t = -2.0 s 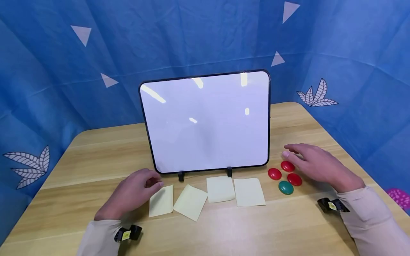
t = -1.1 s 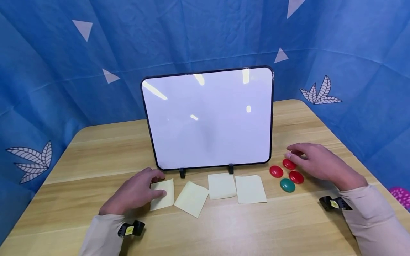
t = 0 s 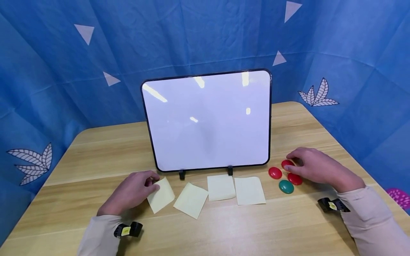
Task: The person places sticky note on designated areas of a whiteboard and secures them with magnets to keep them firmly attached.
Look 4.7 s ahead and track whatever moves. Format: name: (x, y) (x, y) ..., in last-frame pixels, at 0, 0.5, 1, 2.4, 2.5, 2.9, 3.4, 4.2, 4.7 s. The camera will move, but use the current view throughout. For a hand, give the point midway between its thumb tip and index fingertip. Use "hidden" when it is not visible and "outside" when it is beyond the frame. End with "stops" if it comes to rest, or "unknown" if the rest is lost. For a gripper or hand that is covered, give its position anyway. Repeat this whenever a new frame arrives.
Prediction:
yellow sticky note: (161, 196) (161, 189) (163, 183) (173, 167) (173, 165) (174, 156) (179, 143) (182, 131) (185, 125)
left hand: (156, 184) (154, 181) (154, 176) (162, 164) (162, 162) (162, 155) (166, 142) (170, 129) (173, 123)

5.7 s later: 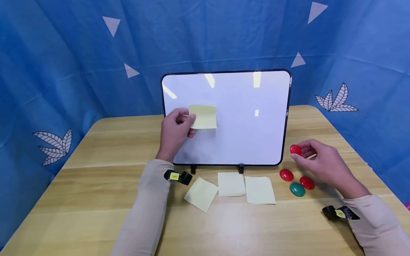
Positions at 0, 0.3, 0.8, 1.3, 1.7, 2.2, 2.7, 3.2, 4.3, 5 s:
round red magnet: (296, 150) (293, 146) (272, 139) (250, 127) (239, 123) (228, 118) (215, 115) (209, 112) (206, 108) (207, 108)
left hand: (190, 114) (191, 113) (192, 113) (194, 114) (195, 114) (198, 117) stops
right hand: (294, 153) (292, 149) (270, 142) (248, 132) (237, 126) (225, 121) (211, 118) (206, 114) (203, 112) (203, 112)

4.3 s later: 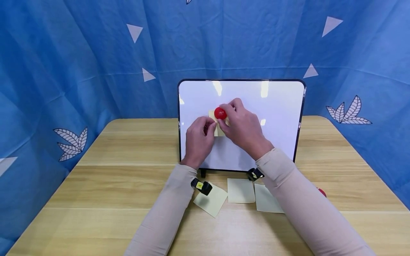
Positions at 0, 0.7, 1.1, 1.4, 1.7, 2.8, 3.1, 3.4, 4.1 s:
left hand: (213, 123) (213, 123) (212, 124) (212, 124) (210, 124) (208, 125) (209, 126) (211, 129) (214, 138)
right hand: (217, 117) (217, 116) (218, 116) (223, 115) (227, 119) (231, 148) (234, 158) (245, 165) (261, 170)

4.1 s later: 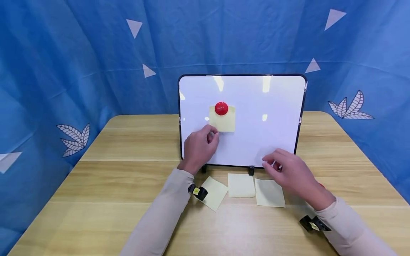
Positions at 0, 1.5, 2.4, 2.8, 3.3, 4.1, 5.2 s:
yellow sticky note: (211, 193) (211, 193) (211, 193) (212, 193) (212, 194) (211, 193) (214, 176)
left hand: (215, 134) (204, 170) (206, 182) (204, 183) (204, 185) (203, 184) (206, 167)
right hand: (262, 165) (293, 164) (294, 177) (293, 182) stops

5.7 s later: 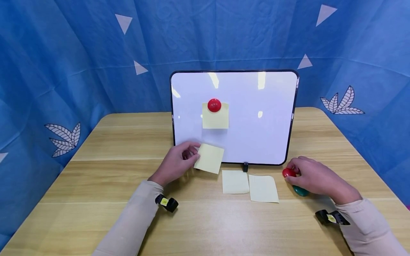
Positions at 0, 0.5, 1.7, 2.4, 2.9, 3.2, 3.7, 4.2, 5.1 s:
yellow sticky note: (209, 159) (209, 155) (211, 144) (213, 145) stops
round red magnet: (289, 174) (289, 173) (288, 172) (293, 167) (285, 158) (273, 153) (263, 148) (248, 142) (228, 138)
right hand: (285, 177) (284, 177) (283, 174) (288, 170) (281, 162) (270, 157) (260, 154) (245, 147) (225, 141)

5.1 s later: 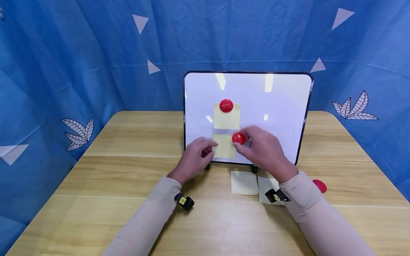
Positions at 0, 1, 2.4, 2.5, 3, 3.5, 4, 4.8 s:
round red magnet: (239, 139) (229, 137) (225, 135) stops
right hand: (235, 141) (225, 140) (222, 138) (222, 138) (222, 137) (224, 137) (228, 139) (243, 134)

